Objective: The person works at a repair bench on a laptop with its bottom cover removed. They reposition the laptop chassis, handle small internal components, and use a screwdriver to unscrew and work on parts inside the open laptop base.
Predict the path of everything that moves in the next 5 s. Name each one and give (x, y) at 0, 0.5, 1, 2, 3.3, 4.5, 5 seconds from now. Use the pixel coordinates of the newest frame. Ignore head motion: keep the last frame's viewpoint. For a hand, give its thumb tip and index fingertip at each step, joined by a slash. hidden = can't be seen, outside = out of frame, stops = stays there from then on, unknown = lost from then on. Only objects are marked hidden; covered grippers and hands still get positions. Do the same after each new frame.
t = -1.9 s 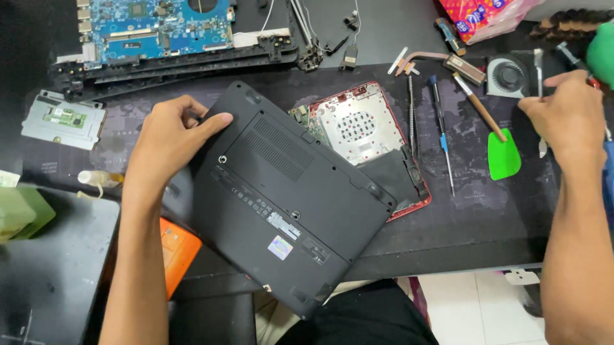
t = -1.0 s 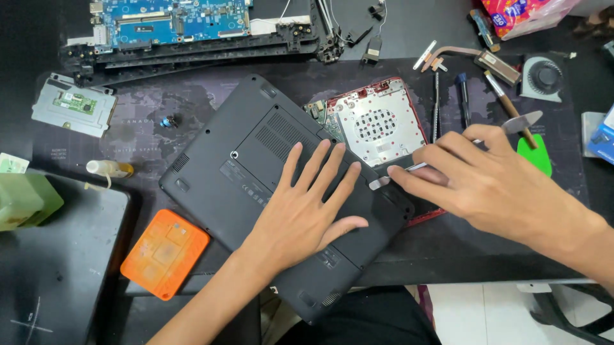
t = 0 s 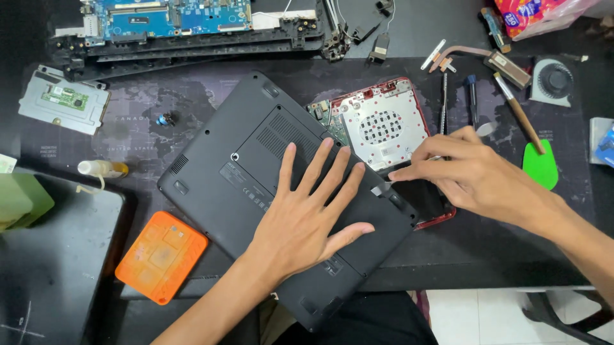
metal pry tool: (434, 160) (442, 133) (432, 147) (427, 114) (450, 109) (353, 79) (440, 76)
left hand: (371, 229)/(358, 164) (367, 223)/(336, 162) (367, 225)/(352, 174) (365, 224)/(360, 171) (372, 212)/(367, 183) (362, 214)/(359, 182) (367, 217)/(370, 187)
right hand: (432, 182)/(396, 177) (424, 164)/(380, 153) (393, 174)/(365, 140) (417, 161)/(370, 148) (412, 146)/(398, 131) (335, 109)/(321, 108) (419, 76)/(411, 57)

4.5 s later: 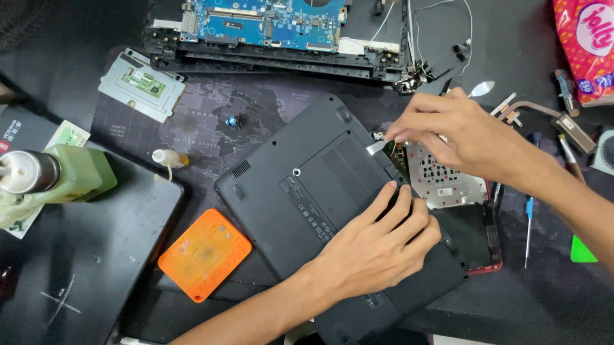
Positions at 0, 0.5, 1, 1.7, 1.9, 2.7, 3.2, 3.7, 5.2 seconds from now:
black laptop bottom case: (341, 222) (341, 222) (341, 222) (341, 222) (341, 222) (333, 234) (338, 235) (428, 233) (425, 209)
black access panel: (361, 194) (361, 194) (379, 200) (460, 213) (592, 221) outside stops
metal pry tool: (430, 118) (522, 130) (585, 218) (567, 229) stops
left hand: (418, 250)/(424, 219) (424, 254)/(436, 226) (466, 242)/(462, 227) (559, 272)/(593, 238) (587, 296)/outside (278, 164)/(256, 130) (265, 178)/(251, 148) (302, 253)/(281, 234) (267, 244)/(262, 236)
right hand: (407, 143)/(392, 140) (499, 127)/(493, 107) (571, 197)/(587, 181) (550, 271)/(569, 214) outside (464, 323)/(449, 302) (429, 327)/(422, 296) (552, 224)/(567, 202) (538, 180)/(538, 171)

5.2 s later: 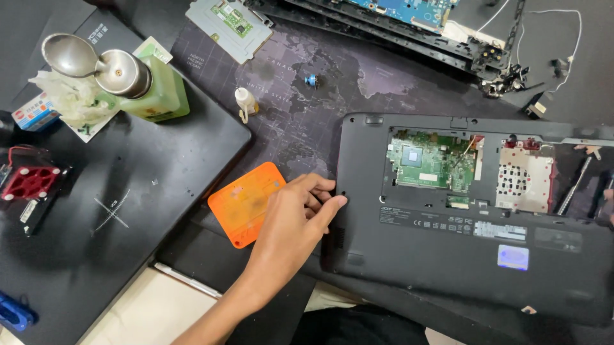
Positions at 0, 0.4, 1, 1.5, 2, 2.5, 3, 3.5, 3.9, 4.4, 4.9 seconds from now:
black laptop bottom case: (475, 217) (474, 218) (468, 213) (471, 210) (483, 211) (486, 224) (562, 253) outside outside (582, 333) outside
red laptop: (446, 196) (446, 196) (446, 196) (446, 196) (443, 201) (436, 206) (489, 198) (515, 224) (475, 216) (464, 217) (507, 189)
left hand: (342, 199)/(333, 193) (347, 205)/(336, 188) (355, 210)/(360, 158) (358, 206)/(361, 158) (377, 216)/(338, 159) (370, 170)/(369, 151) (389, 174)/(394, 148) (479, 284)/(477, 243) (451, 290)/(438, 251) (456, 292)/(429, 246) (443, 216)/(401, 127)
right hand: (590, 220)/(591, 212) (603, 220)/outside (594, 214)/(607, 210) (607, 227)/(613, 206) (560, 237)/(588, 205) (563, 234)/(590, 208) outside outside (601, 338)/outside outside outside

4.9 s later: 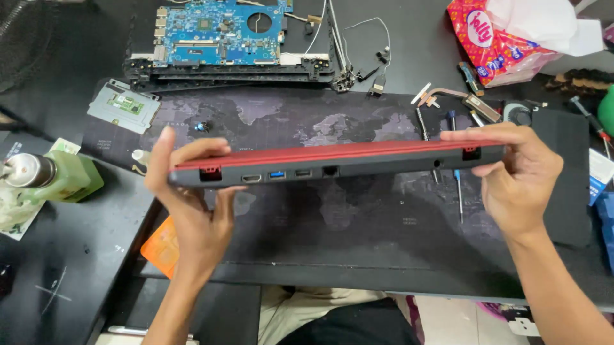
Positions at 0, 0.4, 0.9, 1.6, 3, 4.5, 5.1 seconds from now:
black laptop bottom case: (341, 168) (349, 146) (344, 179) (332, 184) (334, 158) (327, 179) (327, 179)
red laptop: (341, 155) (348, 136) (342, 173) (332, 184) (334, 164) (327, 174) (327, 174)
small blue screw magnet: (202, 127) (202, 127) (202, 127) (202, 127) (202, 127) hidden (223, 123)
left hand: (244, 179)/(179, 132) (233, 167)/(230, 159) (247, 220)/(242, 192) (237, 222)/(233, 184) (211, 221)/(218, 172) (249, 126)/(246, 110) (224, 129)/(218, 117)
right hand: (475, 152)/(478, 138) (435, 147)/(434, 145) (437, 170)/(428, 167) (421, 172)/(417, 151) (355, 204)/(340, 176) (444, 144)/(466, 109) (334, 120)/(331, 97)

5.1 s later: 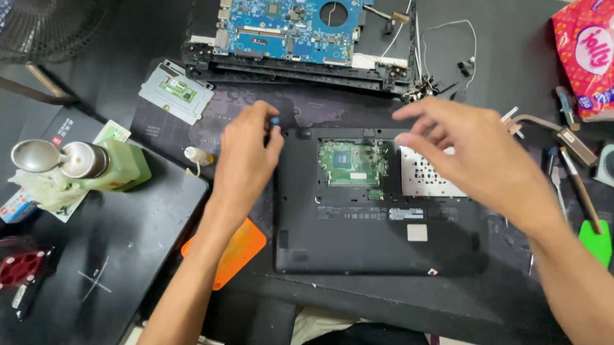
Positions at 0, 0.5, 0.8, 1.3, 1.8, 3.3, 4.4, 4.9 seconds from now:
small blue screw magnet: (274, 122) (355, 146) (360, 149) (362, 154) (282, 110) (284, 125) stops
black and blue screwdriver: (550, 168) (550, 168) (550, 168) (550, 168) (550, 168) (557, 167) (535, 131) (533, 133)
left hand: (275, 129)/(270, 115) (348, 156)/(348, 129) (356, 165)/(353, 136) (358, 167)/(361, 146) (284, 119)/(282, 102) (382, 112)/(385, 109) (362, 141)/(357, 135) (373, 147)/(368, 145)
right hand: (403, 141)/(403, 113) (383, 159)/(378, 140) (373, 172)/(375, 145) (377, 160)/(378, 146) (394, 112)/(395, 105) (547, 138)/(549, 142) (598, 129)/(608, 110) (578, 133)/(559, 119)

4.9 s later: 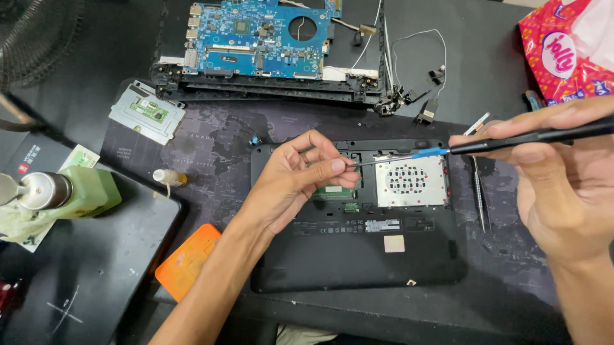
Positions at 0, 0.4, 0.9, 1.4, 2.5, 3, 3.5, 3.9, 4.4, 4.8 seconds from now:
black and blue screwdriver: (485, 146) (545, 131) outside (604, 60) (547, 66) (557, 89) (580, 92) outside outside outside
left hand: (340, 163)/(335, 160) (363, 161)/(358, 156) (444, 125)/(443, 104) (431, 145)/(426, 139) (424, 148)/(428, 132) (356, 134)/(366, 124) (369, 131)/(373, 125) (425, 133)/(423, 121) (434, 135)/(440, 118) (434, 135)/(438, 113)
right hand: (529, 143)/(513, 129) (570, 131)/(588, 121) (591, 92)/(613, 62) (508, 104)/(568, 59) (529, 90)/(586, 74) (536, 92)/(594, 74) (518, 105)/(585, 77) outside outside (594, 83)/outside

